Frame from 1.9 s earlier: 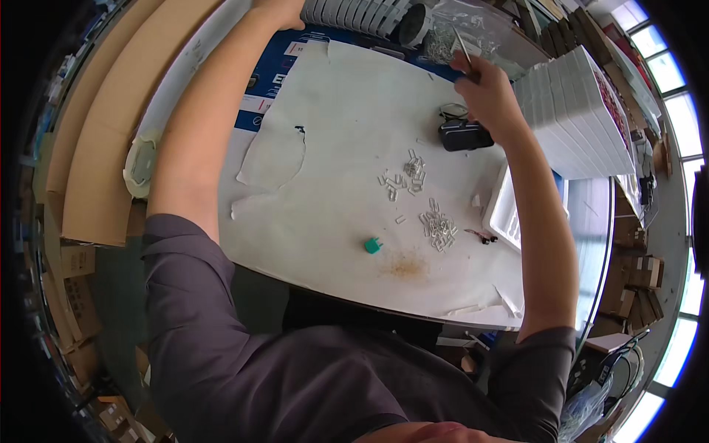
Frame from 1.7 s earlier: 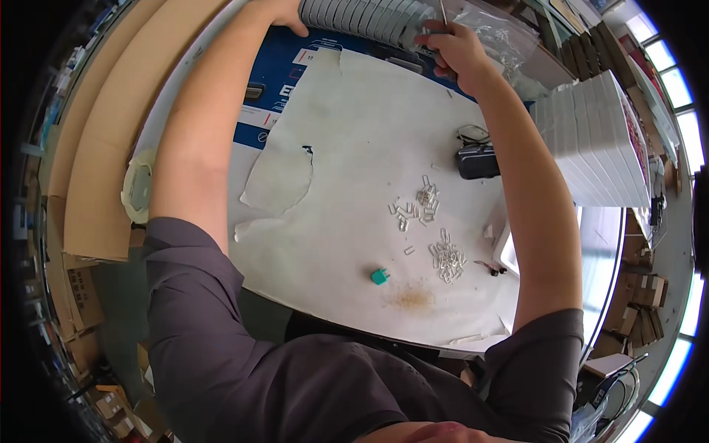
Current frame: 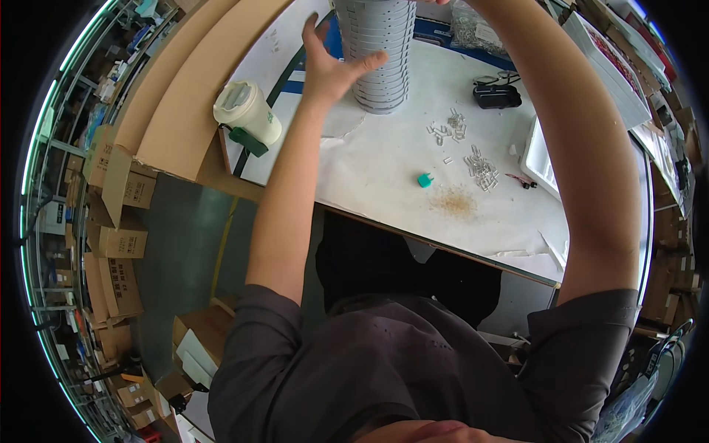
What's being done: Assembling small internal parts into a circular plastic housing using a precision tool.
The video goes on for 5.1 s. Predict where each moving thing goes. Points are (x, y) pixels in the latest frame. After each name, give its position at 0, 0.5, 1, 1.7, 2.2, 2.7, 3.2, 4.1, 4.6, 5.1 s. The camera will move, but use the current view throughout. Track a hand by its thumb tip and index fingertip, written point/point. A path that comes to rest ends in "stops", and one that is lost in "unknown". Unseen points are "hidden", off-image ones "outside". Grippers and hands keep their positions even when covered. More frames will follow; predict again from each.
flat-blade screwdriver: hidden hidden hidden (432, 148) (564, 206) (560, 200) (508, 193) (508, 197) (502, 243) (488, 241)
stack of gray circular housings: (377, 22) (352, 16) (329, 131) (353, 140) stops
gray circular plastic housing: hidden hidden (327, 117) (331, 128) (482, 227) (475, 225) (478, 224) (478, 224) (471, 223) (469, 222)
small green two-prong plug: (424, 179) (424, 179) (424, 179) (424, 179) (424, 179) (424, 179) (424, 179) (424, 179) (452, 188) (480, 198)
left hand: (380, 54)/(318, 22) (355, 38)/(323, 5) (349, 175)/(332, 146) (324, 164)/(322, 75) (472, 253)/(492, 199) (484, 240)/(494, 172) (464, 249)/(493, 186) (475, 251)/(491, 188) (460, 232)/(475, 190) (470, 204)/(480, 189)
right hand: outside outside (349, 156)/(339, 121) (453, 154)/(453, 151) (532, 205)/(534, 199) (534, 203)/(532, 202) (499, 206)/(500, 211) (496, 210)/(497, 213) (487, 242)/(493, 223) (481, 242)/(488, 221)

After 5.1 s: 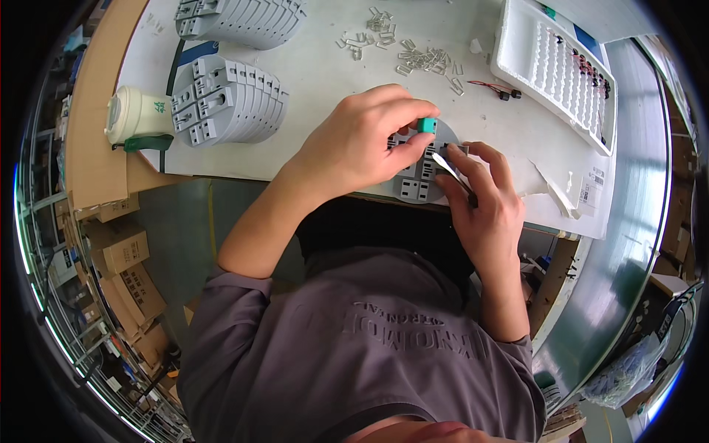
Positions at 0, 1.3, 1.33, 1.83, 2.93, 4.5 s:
flat-blade screwdriver: (458, 179) (541, 152) (540, 158) (471, 172) (562, 216) (444, 161)
gray circular plastic housing: (421, 161) (422, 167) (422, 167) (417, 156) (432, 135) (433, 153)
small green two-prong plug: (427, 125) (430, 128) (430, 128) (430, 128) (388, 102) hidden
small black component with red wires: (504, 95) (492, 136) (490, 138) (446, 170) (418, 161) (406, 145)
left hand: (417, 134)/(429, 110) (467, 140)/(479, 126) (467, 144)/(478, 131) (409, 153)/(398, 153) (431, 186)/(443, 102) (428, 200)/(427, 101)
right hand: (449, 181)/(454, 153) (487, 153)/(492, 139) (486, 158)/(493, 141) (463, 176)/(457, 169) (498, 183)/(505, 134) (480, 180)/(448, 155)

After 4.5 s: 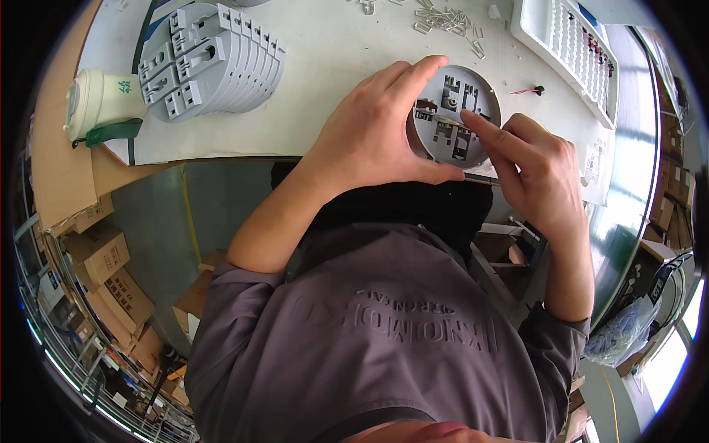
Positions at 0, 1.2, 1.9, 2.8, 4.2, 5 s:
flat-blade screwdriver: (463, 126) (461, 126) (460, 123) (457, 121) (429, 165) (516, 48)
gray circular plastic housing: (454, 117) (453, 117) (453, 118) (455, 119) (457, 123) (588, 143)
left hand: (445, 168)/(447, 62) (449, 169)/(449, 64) (448, 167)/(448, 63) (447, 171)/(450, 66) (409, 158)/(414, 75) (351, 86)/(364, 62)
right hand: (500, 147)/(469, 120) (496, 143)/(464, 120) (496, 143)/(462, 122) (504, 141)/(474, 117) (441, 171)/(437, 142) (504, 70)/(510, 66)

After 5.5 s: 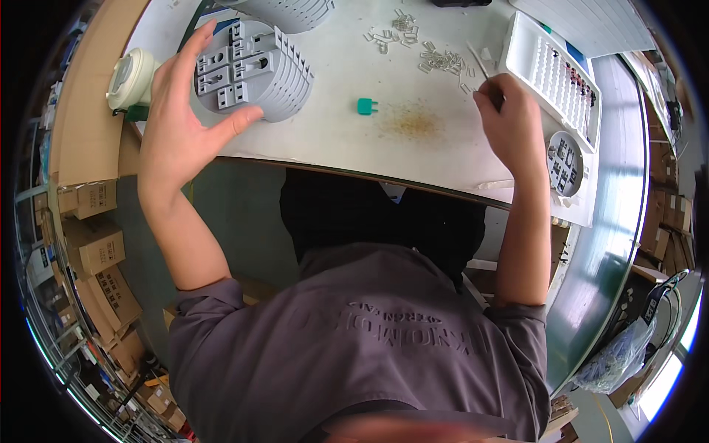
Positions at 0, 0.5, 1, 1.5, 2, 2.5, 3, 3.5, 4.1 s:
flat-blade screwdriver: (487, 78) (551, 105) (494, 87) (490, 82) (533, 132) (482, 155) (466, 158) (520, 106) (539, 172)
gray circular plastic housing: (234, 66) (287, 76) (449, 138) (449, 138) (450, 138) (446, 138) (446, 144) (452, 137) (452, 137)
small green two-prong plug: (364, 106) (364, 106) (364, 106) (364, 106) (364, 106) (365, 107) (457, 110) (460, 116) (464, 113)
small black component with red wires: (523, 119) (523, 119) (523, 119) (523, 119) (523, 119) (523, 119) (523, 119) (519, 115) (485, 164)
left hand: (244, 105)/(215, 29) (320, 133)/(254, 17) (445, 179)/(448, 94) (446, 179)/(448, 98) (447, 174)/(459, 108) (371, 119)/(370, 89) (452, 120)/(460, 107) (455, 133)/(457, 112) (466, 167)/(470, 159)
right hand: (481, 97)/(484, 94) (519, 110)/(521, 96) (474, 113)/(480, 99) (477, 111)/(482, 95) (501, 131)/(503, 121) (470, 152)/(474, 143) (467, 160)/(467, 147) (527, 128)/(526, 112) (477, 176)/(484, 160)

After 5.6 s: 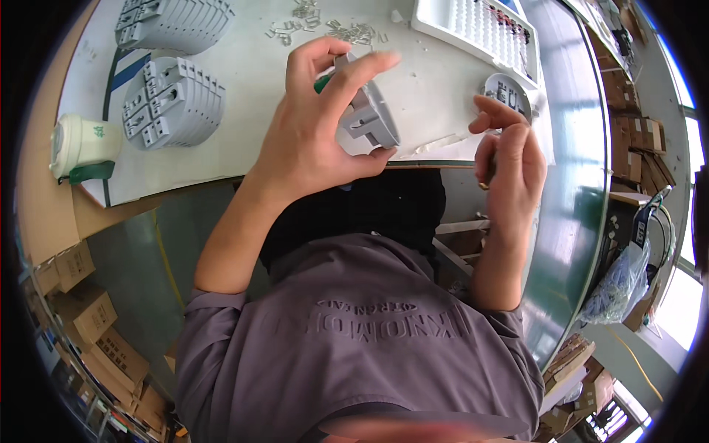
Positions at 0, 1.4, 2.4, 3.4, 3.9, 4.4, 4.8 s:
flat-blade screwdriver: (491, 168) (392, 118) (394, 117) (512, 122) (383, 37) (458, 41) (419, 62)
gray circular plastic housing: (366, 105) (388, 112) (390, 111) (509, 102) (515, 104) stops
gray circular plastic housing: (154, 103) (154, 103) (154, 103) (154, 103) (158, 102) (389, 118) (387, 115)
small green two-prong plug: (321, 83) hidden hidden (325, 103) (325, 103) hidden hidden
left hand: (382, 144)/(383, 60) (385, 163)/(380, 69) (389, 161)/(381, 66) (294, 137)/(299, 101) (175, 136)/(143, 65) (400, 159)/(396, 72) (387, 152)/(369, 77)
right hand: (491, 125)/(482, 92) (431, 136)/(396, 118) (441, 131)/(423, 111) (502, 143)/(508, 127) (387, 59)/(394, 54) (437, 56)/(438, 51) (408, 83)/(415, 86)

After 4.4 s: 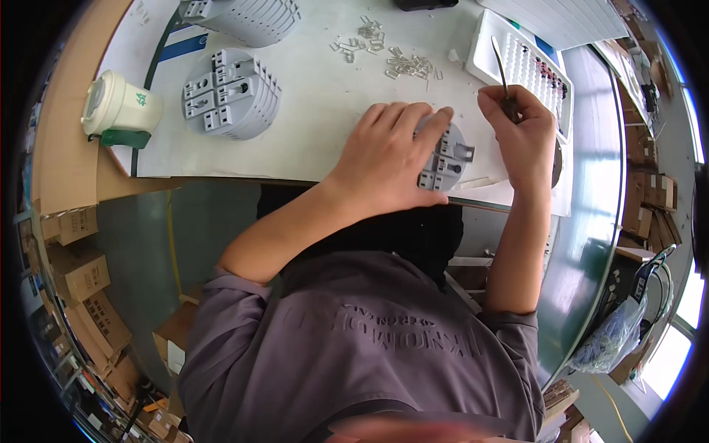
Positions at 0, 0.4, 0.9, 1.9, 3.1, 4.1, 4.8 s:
flat-blade screwdriver: (506, 91) (468, 104) (466, 111) (439, 183) (508, 175) (485, 185) (432, 182)
gray circular plastic housing: (434, 153) (432, 149) (429, 149) (419, 157) (417, 153) stops
small black component with red wires: hidden hidden hidden hidden (476, 155) (448, 173) (437, 167)
left hand: (435, 192)/(449, 112) (424, 183)/(421, 109) (424, 182)/(423, 112) (419, 137)/(427, 119) (448, 150)/(452, 122) (419, 182)/(425, 171) (414, 186)/(422, 127)
right hand: (486, 102)/(487, 98) (455, 122)/(459, 125) (461, 127)/(465, 117) (416, 185)/(441, 144) (486, 156)/(492, 137) (446, 184)/(450, 168) (455, 189)/(448, 176)

